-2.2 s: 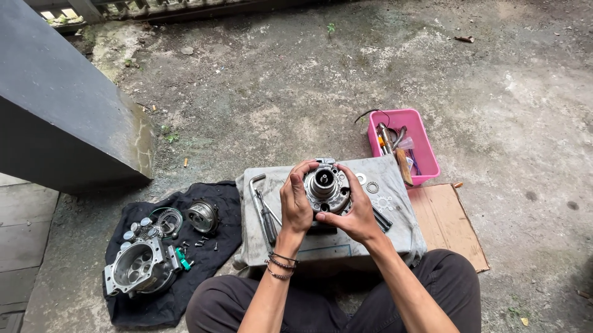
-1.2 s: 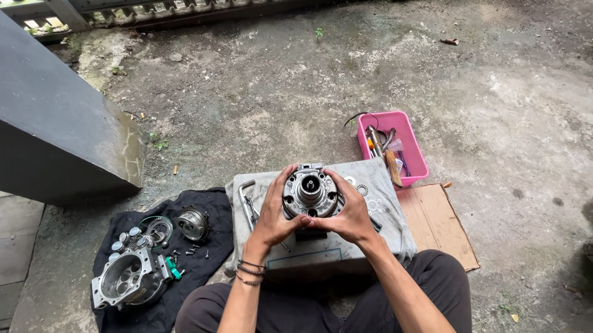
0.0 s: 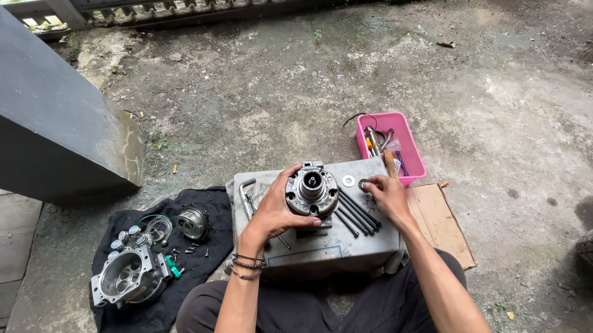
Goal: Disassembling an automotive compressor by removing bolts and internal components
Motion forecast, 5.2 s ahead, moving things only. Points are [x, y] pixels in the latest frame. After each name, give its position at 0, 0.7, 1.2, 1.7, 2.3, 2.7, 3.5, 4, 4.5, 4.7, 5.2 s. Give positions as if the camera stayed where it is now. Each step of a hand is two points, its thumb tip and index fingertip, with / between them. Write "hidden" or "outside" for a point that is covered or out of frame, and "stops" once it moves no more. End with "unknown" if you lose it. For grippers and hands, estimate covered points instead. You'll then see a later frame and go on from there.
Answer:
metal compressor front housing: [312, 191] [310, 191] [310, 191] [311, 192] [304, 188] [304, 191] [308, 189] [306, 189] [308, 172] [315, 170] [343, 169]
left hand: [320, 227]/[303, 166] [320, 226]/[301, 166] [320, 227]/[302, 166] [320, 229]/[302, 165] [317, 221]/[296, 163] [321, 221]/[297, 166] [326, 221]/[298, 166] [326, 222]/[297, 166] [328, 208]/[295, 141] [334, 208]/[302, 134] [339, 210]/[316, 144]
right hand: [365, 187]/[365, 183] [374, 182]/[371, 183] [374, 182]/[374, 185] [379, 180]/[383, 187] [315, 197]/[325, 163] [325, 184]/[313, 166] [317, 187]/[310, 169] [315, 189]/[308, 171] [317, 172]/[311, 142] [333, 168]/[338, 127] [359, 167]/[354, 141]

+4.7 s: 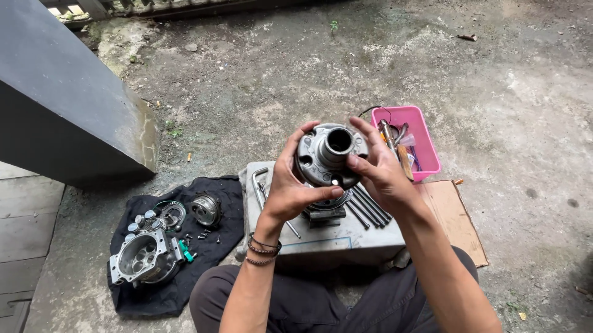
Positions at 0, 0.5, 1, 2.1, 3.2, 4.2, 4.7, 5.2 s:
metal compressor front housing: [331, 157] [361, 158] [430, 158] [415, 189] stops
left hand: [348, 197]/[318, 122] [353, 199]/[331, 133] [302, 186]/[299, 167] [268, 219]/[277, 211] [298, 193]/[290, 172] [312, 200]/[295, 169] stops
right hand: [348, 157]/[355, 117] [374, 157]/[369, 132] [430, 157]/[443, 142] [404, 203]/[413, 196] [410, 183]/[412, 174] [339, 192]/[343, 166] [338, 197]/[342, 167] [337, 197]/[343, 166]

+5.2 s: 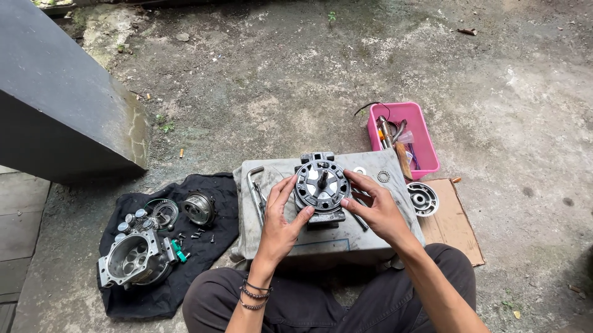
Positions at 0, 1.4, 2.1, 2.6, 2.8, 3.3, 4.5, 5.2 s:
black perforated round gasket: [322, 186] [344, 156] [419, 140] [443, 176] [431, 184] [413, 196] [413, 195] [419, 195]
left hand: [315, 208]/[299, 175] [324, 178]/[310, 145] [350, 189]/[346, 164] [391, 236]/[398, 223] [380, 230]/[388, 223] [372, 232]/[379, 226] [370, 233]/[375, 224] [299, 205]/[289, 180]
right hand: [339, 202]/[345, 169] [372, 173]/[374, 145] [442, 163]/[452, 139] [452, 192]/[461, 179] [436, 196]/[435, 183] [420, 212]/[411, 204] [414, 212]/[411, 210] [350, 200]/[349, 176]

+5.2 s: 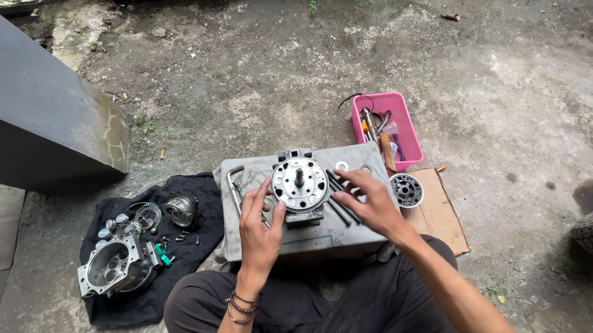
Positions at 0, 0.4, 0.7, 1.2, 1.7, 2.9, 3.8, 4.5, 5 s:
left hand: [283, 205]/[271, 178] [287, 204]/[273, 179] [289, 204]/[275, 178] [290, 205]/[276, 178] [286, 204]/[276, 176] [282, 200]/[277, 176] [299, 205]/[289, 158] stops
right hand: [335, 196]/[333, 171] [322, 199]/[325, 169] [320, 198]/[325, 169] [321, 196]/[326, 169] [323, 196]/[329, 169] [320, 203]/[328, 169] [318, 205]/[328, 167] stops

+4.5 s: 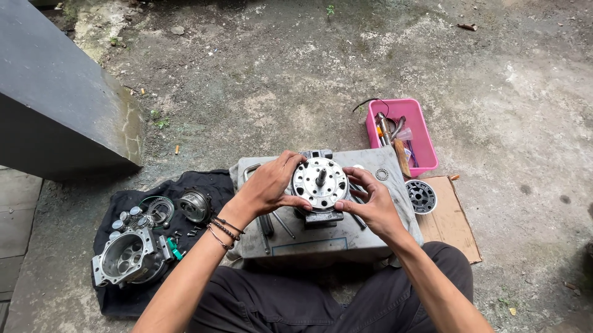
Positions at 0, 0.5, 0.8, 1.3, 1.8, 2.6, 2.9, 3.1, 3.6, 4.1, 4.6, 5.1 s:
silver round valve plate: [320, 183] [320, 182] [324, 168] [325, 168] [328, 164] [340, 168] [349, 166] [367, 160] [448, 163] [420, 190] [413, 195] [413, 195]
left hand: [310, 209]/[303, 159] [312, 210]/[304, 157] [318, 199]/[308, 142] [318, 196]/[310, 144] [320, 189]/[307, 138] [323, 176]/[320, 142] [324, 170]/[328, 140] [309, 162]/[321, 147] [311, 191]/[318, 193] [278, 196]/[298, 201] stops
right hand: [332, 207]/[343, 171] [330, 205]/[341, 167] [341, 195]/[352, 151] [352, 185]/[357, 153] [349, 178]/[356, 149] [362, 167]/[359, 171] [374, 162]/[372, 170] [395, 159]/[391, 168] [467, 171]/[464, 176] [435, 197]/[433, 199] [427, 200]/[426, 203] [425, 202]/[427, 205]

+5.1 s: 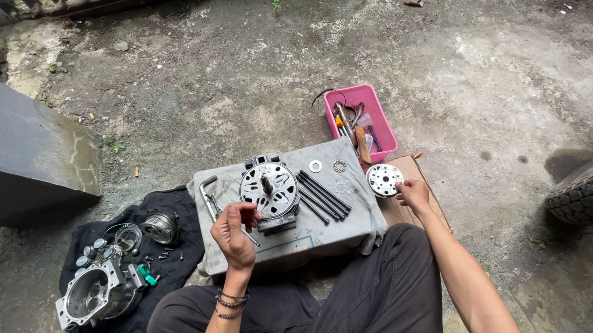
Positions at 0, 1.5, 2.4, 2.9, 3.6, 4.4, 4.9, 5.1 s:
left hand: [232, 205]/[256, 208] [251, 203]/[243, 191] [249, 206]/[241, 192] [245, 212]/[237, 197] [245, 212]/[239, 197] [246, 210]/[240, 195] [250, 205]/[237, 187] [252, 204]/[235, 183]
right hand: [396, 185]/[399, 187] [398, 187]/[403, 185] [391, 184]/[403, 174] [374, 199]/[385, 164] [373, 201]/[381, 167] [371, 199]/[382, 164] [430, 179]/[444, 175] [431, 175]/[444, 166]

